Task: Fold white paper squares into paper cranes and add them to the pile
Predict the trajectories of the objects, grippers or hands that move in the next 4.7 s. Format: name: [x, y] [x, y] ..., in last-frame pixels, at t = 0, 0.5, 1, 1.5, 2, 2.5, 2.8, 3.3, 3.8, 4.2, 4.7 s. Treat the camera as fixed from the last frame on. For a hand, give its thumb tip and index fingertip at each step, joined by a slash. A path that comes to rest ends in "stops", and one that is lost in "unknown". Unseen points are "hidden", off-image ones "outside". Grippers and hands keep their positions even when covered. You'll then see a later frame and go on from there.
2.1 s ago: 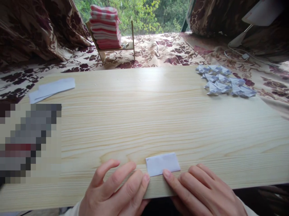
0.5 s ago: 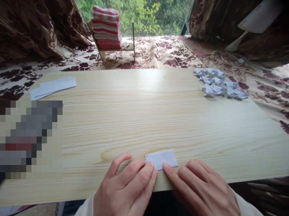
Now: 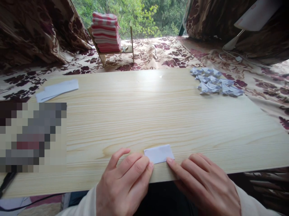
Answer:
folded white paper: [159, 154] [160, 154] [160, 155] [161, 154] [160, 156] [160, 154] [162, 164] [165, 174] [149, 84] [141, 101] [140, 95]
left hand: [147, 172]/[156, 168] [149, 174]/[158, 168] [149, 174]/[158, 168] [148, 173]/[157, 166] [147, 174]/[158, 167] [146, 174]/[155, 166] [150, 185]/[159, 177] [152, 174]/[156, 181] [128, 75]/[129, 86] [137, 94]/[137, 108] [135, 89]/[141, 92]
right hand: [178, 176]/[166, 161] [176, 178]/[163, 162] [178, 180]/[170, 161] [176, 170]/[169, 148] [174, 168]/[165, 150] [179, 170]/[166, 162] [183, 181]/[176, 165] [178, 169]/[172, 171] [152, 73]/[154, 88] [145, 96]/[143, 90] [144, 99]/[138, 88]

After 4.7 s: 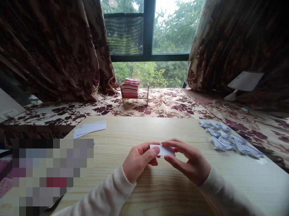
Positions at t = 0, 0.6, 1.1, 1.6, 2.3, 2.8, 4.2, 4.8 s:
folded white paper: [163, 151] [165, 150] [167, 148] [166, 147] [164, 148] [164, 149] [164, 149] [166, 171]
left hand: [161, 149]/[162, 145] [166, 157]/[166, 156] [169, 159]/[169, 153] [169, 159]/[167, 151] [169, 159]/[167, 153] [170, 160]/[169, 152] [149, 147]/[153, 144] [162, 156]/[158, 157]
right hand: [166, 155]/[162, 145] [170, 143]/[170, 156] [171, 142]/[170, 154] [171, 143]/[171, 154] [170, 143]/[168, 154] [169, 143]/[168, 155] [173, 149]/[174, 153] [174, 156]/[170, 163]

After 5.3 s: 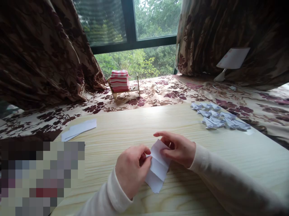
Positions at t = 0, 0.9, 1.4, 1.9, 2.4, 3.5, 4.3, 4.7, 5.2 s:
folded white paper: [158, 166] [160, 167] [159, 167] [159, 167] [159, 168] [156, 171] [159, 172] stops
left hand: [150, 157]/[150, 158] [160, 179]/[160, 167] [159, 180]/[161, 166] [158, 179]/[160, 166] [159, 178]/[161, 166] [148, 169]/[156, 161] [155, 174]/[160, 164] [158, 174]/[161, 165] [158, 176]/[162, 169]
right hand: [163, 151]/[153, 137] [161, 151]/[157, 154] [165, 164]/[160, 163] [165, 163]/[162, 166] [165, 164]/[163, 166] [168, 168]/[159, 167] [168, 169]/[160, 168] [173, 171]/[164, 170] [174, 174]/[164, 170]

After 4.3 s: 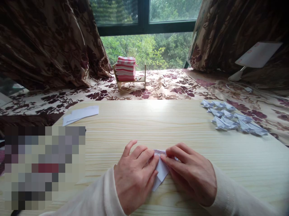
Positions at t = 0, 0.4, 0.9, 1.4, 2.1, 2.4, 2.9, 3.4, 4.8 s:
left hand: [156, 168]/[162, 158] [159, 169]/[162, 160] [159, 170]/[164, 163] [158, 171]/[164, 165] [158, 170]/[164, 164] [158, 170]/[163, 165] [158, 170]/[163, 165] [159, 170]/[164, 165] [157, 171]/[165, 163]
right hand: [170, 165]/[161, 163] [175, 167]/[165, 165] [176, 170]/[166, 165] [177, 173]/[168, 162] [175, 165]/[168, 163] [174, 166]/[168, 164] [174, 167]/[167, 164] [175, 168]/[167, 165] [178, 162]/[168, 153]

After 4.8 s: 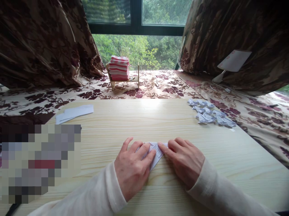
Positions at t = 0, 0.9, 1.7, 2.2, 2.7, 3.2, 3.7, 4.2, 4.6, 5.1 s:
folded white paper: [155, 154] [152, 156] [151, 159] [149, 155] [147, 150] [146, 131] [145, 136] [146, 139] [148, 140] [148, 144]
left hand: [149, 159]/[156, 153] [152, 152]/[154, 140] [150, 145]/[150, 144] [148, 141]/[149, 147] [144, 137]/[143, 144] [141, 125]/[141, 129] [144, 128]/[143, 135] [146, 130]/[144, 136] [145, 130]/[145, 137] [147, 131]/[147, 139]
right hand: [167, 151]/[159, 144] [164, 151]/[158, 146] [165, 151]/[159, 147] [169, 144]/[158, 141] [155, 133]/[156, 137] [155, 120]/[155, 129] [154, 124]/[156, 137] [151, 128]/[157, 140] [151, 127]/[156, 140] [147, 132]/[151, 140]

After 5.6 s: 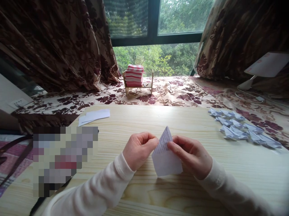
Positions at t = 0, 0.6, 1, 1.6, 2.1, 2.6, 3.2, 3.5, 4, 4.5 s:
folded white paper: [166, 155] [164, 161] [166, 158] [166, 160] [164, 159] [161, 163] [160, 157] [160, 157] [161, 155] [163, 152]
left hand: [161, 140]/[160, 148] [160, 144]/[160, 150] [163, 143]/[162, 150] [162, 144]/[162, 149] [161, 143]/[163, 149] [156, 145]/[157, 152] [159, 140]/[159, 145] [160, 140]/[159, 145] [160, 145]/[163, 143] [162, 146]/[163, 142]
right hand: [167, 143]/[169, 152] [165, 146]/[163, 146] [170, 147]/[162, 143] [169, 148]/[159, 143] [167, 143]/[161, 142] [168, 149]/[159, 146] [166, 150]/[155, 147] [166, 149]/[154, 147] [166, 148]/[154, 146] [170, 144]/[159, 137]

